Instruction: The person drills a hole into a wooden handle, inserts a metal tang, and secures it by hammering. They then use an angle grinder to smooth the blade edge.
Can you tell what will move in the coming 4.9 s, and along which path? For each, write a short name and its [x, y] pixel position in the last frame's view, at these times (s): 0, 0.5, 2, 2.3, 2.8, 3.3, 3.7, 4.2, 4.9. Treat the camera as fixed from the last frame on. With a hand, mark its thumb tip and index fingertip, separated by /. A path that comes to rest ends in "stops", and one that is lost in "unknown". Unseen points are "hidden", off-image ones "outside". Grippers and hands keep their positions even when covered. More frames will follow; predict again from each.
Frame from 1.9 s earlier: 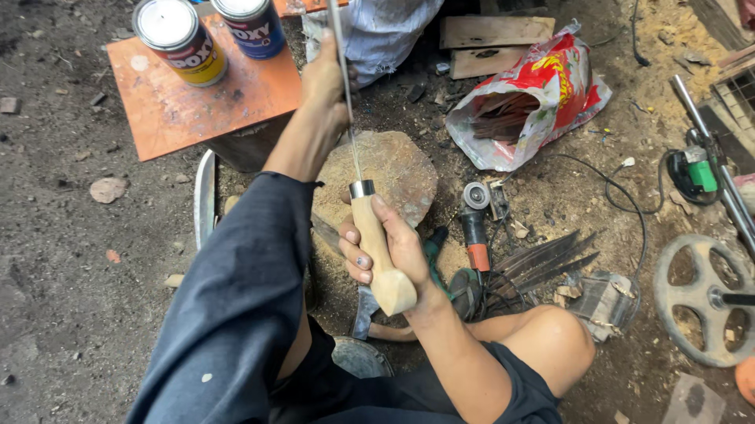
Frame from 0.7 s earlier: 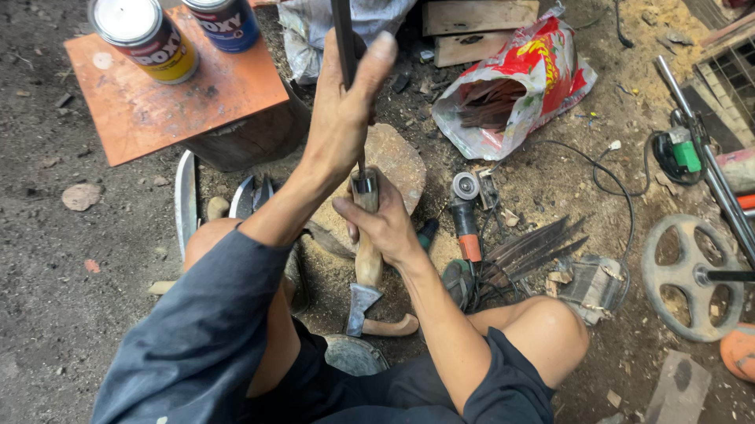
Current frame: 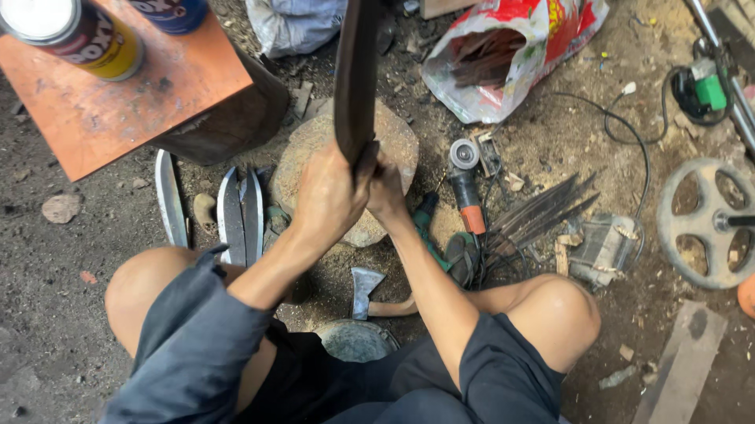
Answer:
machete with pale wooden handle: [355, 106] [317, 157] [311, 90] [313, 90] [316, 74] [371, 61] [372, 189] [298, 118] [316, 94]
left hand: [370, 157]/[364, 150] [359, 179]/[360, 163] [267, 13]/[292, 38] [268, 14]/[298, 44] outside/[312, 0] [402, 69]/[387, 87] [381, 163]/[382, 160] [371, 150]/[372, 148] outside/[296, 23]
right hand: [357, 157]/[351, 160] [353, 164]/[354, 164] [340, 171]/[310, 174] [347, 171]/[313, 173] [331, 199]/[342, 167] [343, 153]/[364, 154] [368, 180]/[369, 176] [360, 170]/[363, 140] [325, 184]/[329, 193]

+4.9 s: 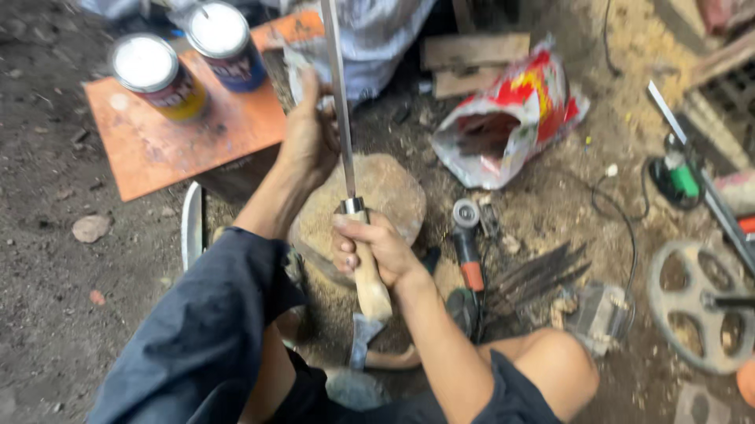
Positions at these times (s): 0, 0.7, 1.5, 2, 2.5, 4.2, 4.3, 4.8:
machete with pale wooden handle: [346, 147] [320, 138] [315, 138] [309, 137] [307, 112] [408, 174] [399, 174] [366, 173]
left hand: [309, 69]/[338, 93] [286, 67]/[312, 95] [273, 38]/[306, 65] [271, 63]/[300, 91] [279, 66]/[295, 71] [423, 129]/[420, 81] [411, 159]/[405, 113] [381, 192]/[375, 161]
right hand: [341, 220]/[343, 229] [362, 184]/[314, 203] [311, 235]/[319, 229] [335, 176]/[304, 201] [313, 212]/[324, 176] [378, 168]/[376, 179] [374, 189]/[373, 197] [355, 231]/[358, 227]

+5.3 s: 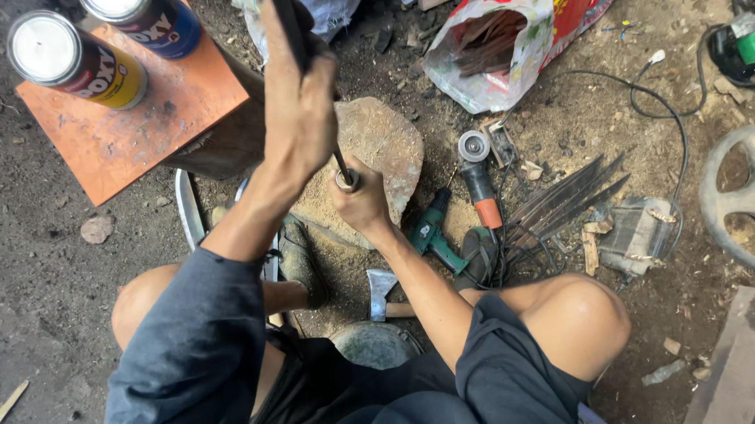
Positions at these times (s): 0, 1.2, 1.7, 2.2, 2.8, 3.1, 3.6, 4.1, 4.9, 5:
machete with pale wooden handle: [319, 106] [290, 145] [251, 189] [234, 193] [298, 120] [268, 119] [265, 116] [249, 122] [275, 110] [275, 114]
left hand: [320, 57]/[289, 9] [334, 152]/[329, 116] [307, 183]/[291, 149] [252, 172]/[240, 157] [227, 17]/[278, 44] [249, 63]/[282, 84] [252, 63]/[278, 74] [227, 50]/[259, 56] [227, 60]/[264, 82] [222, 54]/[261, 75]
right hand: [331, 177]/[341, 188] [338, 201]/[347, 187] [329, 210]/[344, 210] [330, 197]/[345, 197] [309, 196]/[315, 197] [313, 215]/[260, 230] [304, 205]/[252, 220] [277, 282]/[312, 213] [282, 304]/[297, 232] [322, 248]/[303, 215]

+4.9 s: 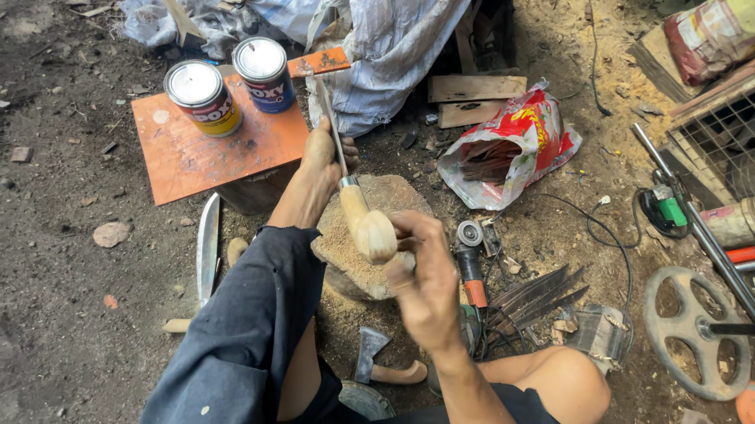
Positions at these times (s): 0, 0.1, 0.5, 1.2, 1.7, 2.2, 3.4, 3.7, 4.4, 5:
machete with pale wooden handle: [340, 155] [343, 157] [360, 156] [402, 178] [371, 223] [327, 198] [344, 184] [345, 185] [347, 167] [370, 173]
left hand: [319, 114]/[340, 135] [322, 109]/[343, 128] [328, 91]/[384, 102] [423, 154]/[421, 164] [408, 219]/[405, 207] [384, 213]/[382, 209] [322, 127]/[336, 145] [320, 130]/[335, 144] [310, 93]/[351, 111] [355, 121]/[377, 136]
right hand: [391, 248]/[396, 213] [407, 229]/[383, 214] [351, 267]/[350, 241] [365, 248]/[376, 244] [385, 222]/[390, 221] [386, 237]/[390, 238] [373, 215]/[337, 235] [372, 210]/[338, 231] [357, 257]/[353, 235] [358, 268]/[363, 244]

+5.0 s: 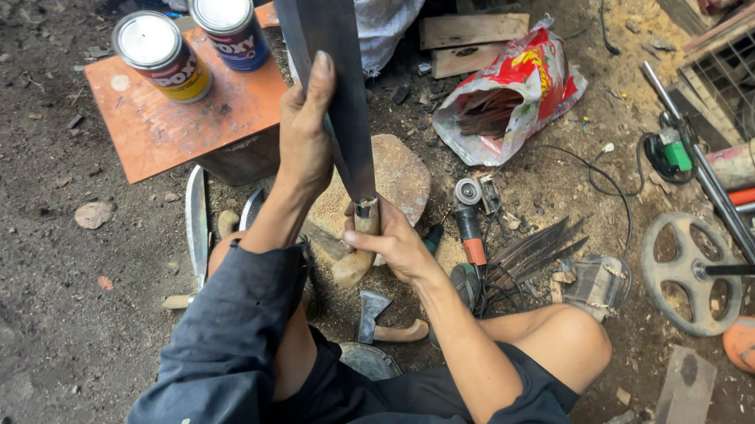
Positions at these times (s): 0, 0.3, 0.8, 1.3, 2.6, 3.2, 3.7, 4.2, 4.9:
machete with pale wooden handle: [349, 130] [358, 137] [360, 148] [394, 160] [348, 128] [349, 123] [320, 137] [337, 135] [364, 131]
left hand: [323, 68]/[352, 86] [361, 119]/[370, 123] [370, 20]/[362, 31] unknown
right hand: [346, 234]/[350, 209] [359, 226]/[365, 216] [353, 210]/[362, 223] [378, 172]/[379, 185] [397, 187]/[351, 224] [401, 179]/[354, 205] [444, 381]/[425, 364] outside/[380, 410] [351, 211]/[361, 210]

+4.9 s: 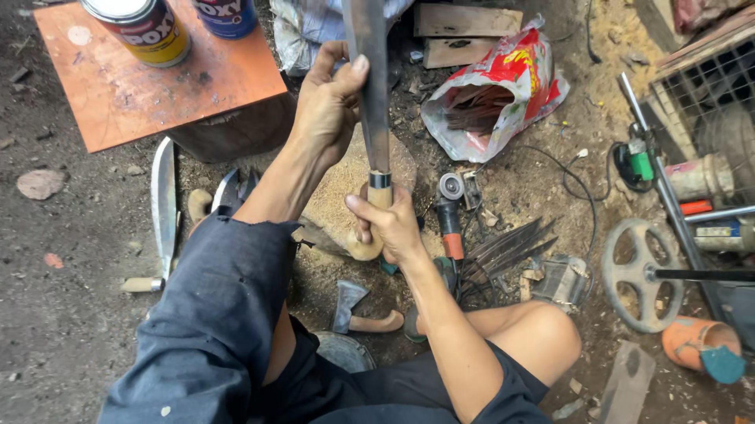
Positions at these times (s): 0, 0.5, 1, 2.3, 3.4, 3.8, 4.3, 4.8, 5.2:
machete with pale wooden handle: [375, 118] [386, 112] [235, 111] [241, 244] hidden hidden hidden hidden hidden
left hand: [361, 57]/[352, 51] [368, 67]/[349, 63] [217, 90]/[211, 75] [236, 236]/[229, 228] [401, 234]/[394, 227] [396, 280]/[397, 268] [405, 271]/[411, 269] [515, 351]/[517, 349] [548, 399]/[566, 396]
right hand: [352, 201]/[361, 200] [392, 208]/[385, 197] [396, 175]/[376, 183] [226, 341]/[230, 333] [461, 250]/[456, 235] [460, 256]/[461, 245] [446, 257]/[446, 248] [449, 260]/[437, 242] [447, 253]/[433, 236]

